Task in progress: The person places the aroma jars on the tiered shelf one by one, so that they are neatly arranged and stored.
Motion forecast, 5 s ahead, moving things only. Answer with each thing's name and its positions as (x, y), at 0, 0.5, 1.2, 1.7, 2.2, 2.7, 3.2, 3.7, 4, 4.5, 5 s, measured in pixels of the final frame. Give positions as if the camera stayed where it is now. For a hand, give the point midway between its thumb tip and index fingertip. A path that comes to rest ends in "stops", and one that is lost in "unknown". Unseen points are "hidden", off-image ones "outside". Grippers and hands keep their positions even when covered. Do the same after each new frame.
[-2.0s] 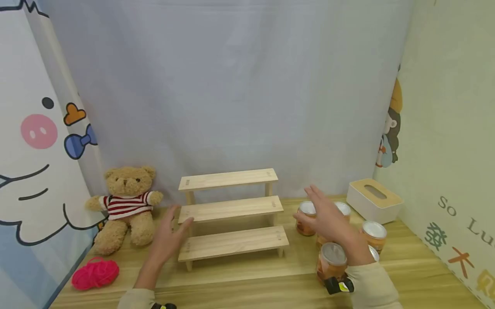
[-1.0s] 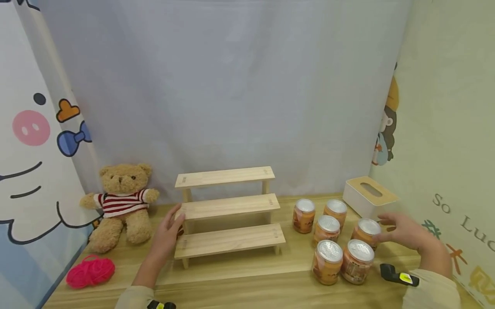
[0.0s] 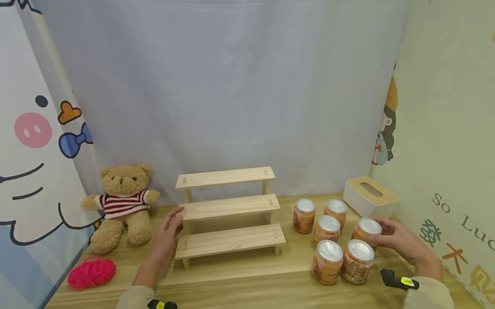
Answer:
orange aroma jar with silver lid: (366, 232) (374, 211) (326, 203) (282, 210) (249, 196) (223, 180) (217, 167) (214, 166) stops
right hand: (357, 223) (366, 201) (319, 190) (277, 196) (244, 183) (220, 168) (212, 157) (214, 163) (213, 164) (212, 158) (210, 158)

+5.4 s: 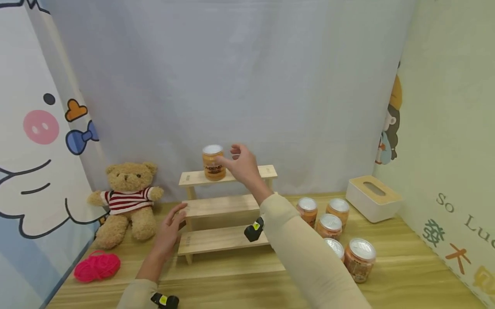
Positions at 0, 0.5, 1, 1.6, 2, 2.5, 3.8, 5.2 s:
orange aroma jar with silver lid: (335, 251) (335, 251) (335, 251) (335, 251) (335, 251) (327, 256) (303, 222) (255, 163)
right hand: (222, 151) (250, 154) (307, 182) (313, 237) (313, 245) (318, 248) (298, 210) (249, 154)

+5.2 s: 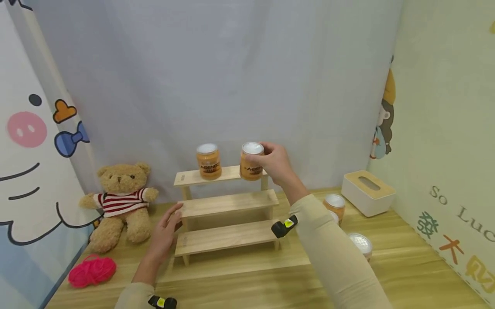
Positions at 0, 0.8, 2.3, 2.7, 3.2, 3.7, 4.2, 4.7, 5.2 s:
orange aroma jar with silver lid: (360, 248) (360, 248) (360, 248) (360, 248) (360, 248) (360, 248) (360, 248) (349, 255) (352, 252)
right hand: (245, 153) (243, 155) (256, 164) (295, 169) (333, 185) (332, 197) (347, 214) (346, 243) (346, 240)

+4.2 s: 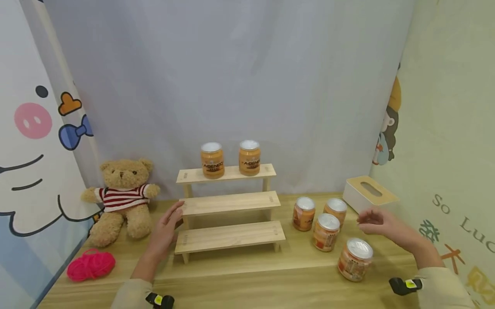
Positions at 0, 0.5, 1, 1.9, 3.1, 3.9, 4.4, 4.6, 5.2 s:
orange aroma jar with silver lid: (354, 259) (354, 259) (356, 256) (361, 250) (289, 224) (245, 202) (223, 195) (220, 194) (213, 190)
right hand: (348, 219) (347, 248) (348, 244) (351, 233) (283, 212) (239, 190) (219, 183) (215, 182) (217, 196)

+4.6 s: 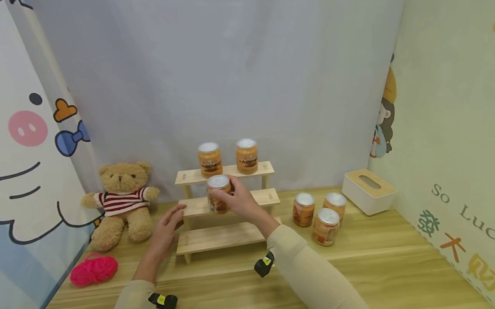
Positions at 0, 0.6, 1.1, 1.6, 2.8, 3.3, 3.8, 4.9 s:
right hand: (214, 182) (217, 196) (217, 196) (212, 193) (285, 187) (321, 182) (328, 191) (327, 197)

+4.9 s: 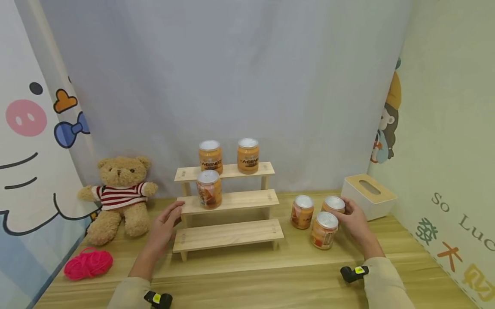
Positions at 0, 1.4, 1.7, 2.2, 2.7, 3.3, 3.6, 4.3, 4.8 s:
orange aroma jar with silver lid: (333, 209) (333, 209) (333, 210) (338, 205) (339, 196) (315, 198) (301, 200) (267, 197) (254, 192)
right hand: (326, 200) (325, 201) (325, 201) (331, 194) (331, 185) (307, 186) (294, 187) (261, 184) (250, 179)

